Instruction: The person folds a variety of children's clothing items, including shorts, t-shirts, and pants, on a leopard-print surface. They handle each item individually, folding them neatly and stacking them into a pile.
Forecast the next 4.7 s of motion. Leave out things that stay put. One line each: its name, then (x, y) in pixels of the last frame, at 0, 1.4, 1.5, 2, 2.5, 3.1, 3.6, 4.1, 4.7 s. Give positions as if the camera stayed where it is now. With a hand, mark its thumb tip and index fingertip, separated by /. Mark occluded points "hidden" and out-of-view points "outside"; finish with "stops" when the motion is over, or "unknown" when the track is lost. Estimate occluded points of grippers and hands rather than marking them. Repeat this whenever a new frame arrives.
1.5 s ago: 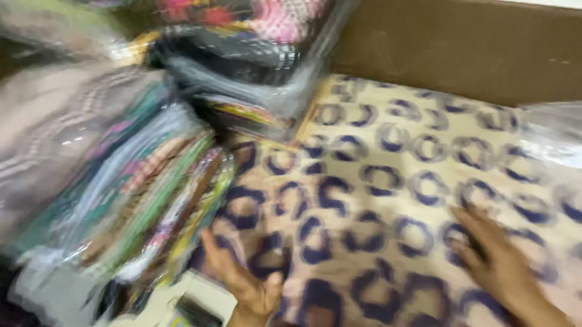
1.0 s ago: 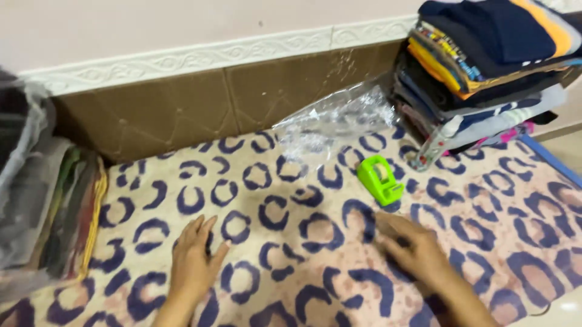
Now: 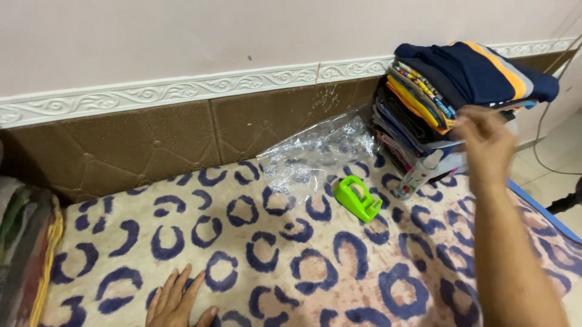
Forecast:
navy shorts with orange and grey stripe: (482, 73) hidden hidden hidden (431, 190) (235, 302) (194, 325) outside outside
left hand: (217, 309)/(204, 278) (210, 314)/(196, 278) (211, 314)/(196, 277) (211, 310)/(195, 278) (257, 265)/(300, 259) (203, 274)/(199, 246) outside/(133, 326) outside outside

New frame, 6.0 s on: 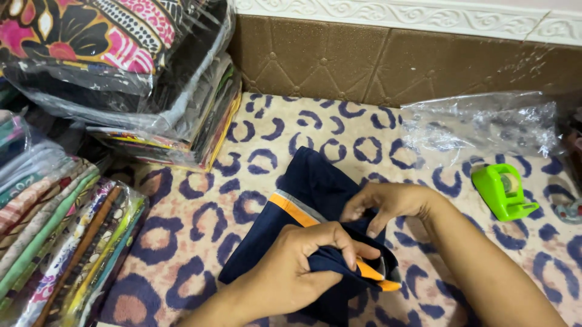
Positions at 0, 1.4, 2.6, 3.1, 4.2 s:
navy shorts with orange and grey stripe: (305, 223) (327, 188) (302, 155) (291, 175) (284, 205)
left hand: (343, 274)/(345, 265) (275, 268)/(263, 206) (195, 124)/(175, 84) (299, 251)/(303, 248) (205, 200)/(205, 190)
right hand: (374, 234)/(347, 219) (404, 143)/(389, 109) (374, 46)/(369, 29) (355, 150)/(349, 134) outside

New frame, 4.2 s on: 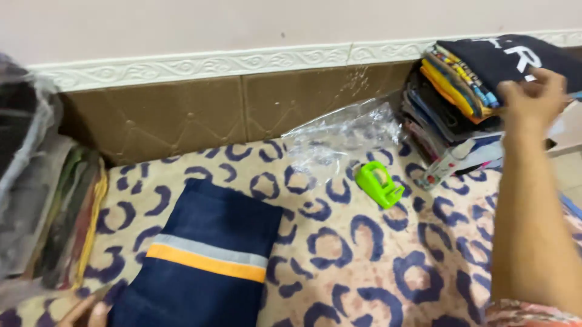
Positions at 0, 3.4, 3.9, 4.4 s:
black PARIS t-shirt: (509, 60) hidden (291, 186) (267, 247)
left hand: (104, 304)/(100, 292) (60, 269)/(65, 259) (201, 180)/(212, 156) (222, 317)/(239, 298)

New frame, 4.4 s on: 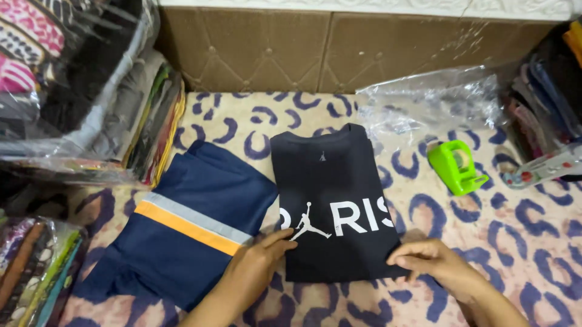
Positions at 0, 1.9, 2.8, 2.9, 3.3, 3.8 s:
navy shorts with orange and grey stripe: (186, 227) (186, 227) (186, 227) (186, 227) (180, 231) (145, 245)
black PARIS t-shirt: (333, 207) (317, 211) stops
clear spray bottle with cherry label: (544, 169) (523, 213) (395, 235) (408, 224) (462, 241) (462, 241)
left hand: (275, 257)/(292, 246) (289, 232)/(294, 198) (138, 197)/(135, 186) (145, 201)/(135, 198) (163, 229)/(135, 219) (144, 255)/(142, 234)
right hand: (399, 264)/(391, 267) (507, 208)/(512, 187) (394, 249)/(393, 214) (415, 247)/(410, 201) (377, 217)/(365, 182) (168, 184)/(164, 185)

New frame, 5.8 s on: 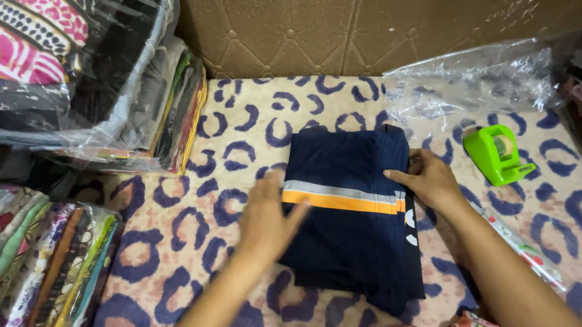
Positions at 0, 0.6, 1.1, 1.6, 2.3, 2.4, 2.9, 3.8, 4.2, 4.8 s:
navy shorts with orange and grey stripe: (347, 209) (345, 212) (355, 208) (354, 206) (361, 203) (362, 206) (358, 206) (353, 206) stops
clear spray bottle with cherry label: (517, 243) (517, 243) (517, 243) (517, 243) (517, 243) (517, 243) (517, 243) (517, 243) (517, 243) (462, 217)
left hand: (311, 208)/(286, 176) (304, 209)/(289, 181) (319, 202)/(315, 174) (312, 175)/(301, 140) (308, 243)/(311, 214) (305, 247)/(313, 217) (298, 260)/(311, 216) (364, 199)/(345, 154) (255, 136)/(255, 128) (258, 141)/(263, 133)
right hand: (387, 175)/(409, 159) (381, 174)/(392, 161) (392, 167)/(405, 143) (393, 167)/(416, 136) (400, 220)/(419, 165) (408, 231)/(421, 175) (420, 286)/(427, 218) (358, 196)/(373, 162) (533, 154)/(567, 134) (463, 241)/(457, 189)

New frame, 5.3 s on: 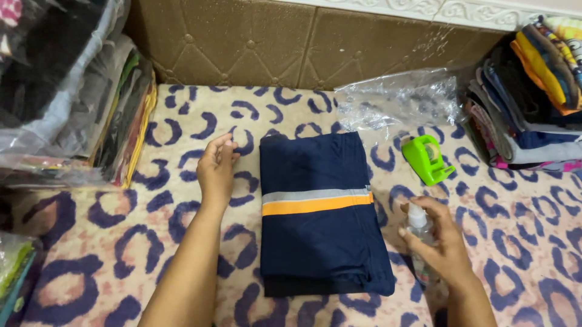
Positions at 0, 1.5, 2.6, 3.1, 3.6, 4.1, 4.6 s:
clear spray bottle with cherry label: (422, 245) (483, 209) stops
lime green cartoon train t-shirt: (564, 38) (564, 38) outside (565, 65) (494, 108) (392, 171) (336, 209)
left hand: (228, 144)/(231, 137) (229, 146)/(230, 139) (233, 149)/(234, 141) (226, 146)/(229, 139) (229, 146)/(234, 133) (283, 143)/(329, 146) (288, 217)/(289, 202)
right hand: (402, 236)/(414, 201) (553, 162)/outside outside unknown

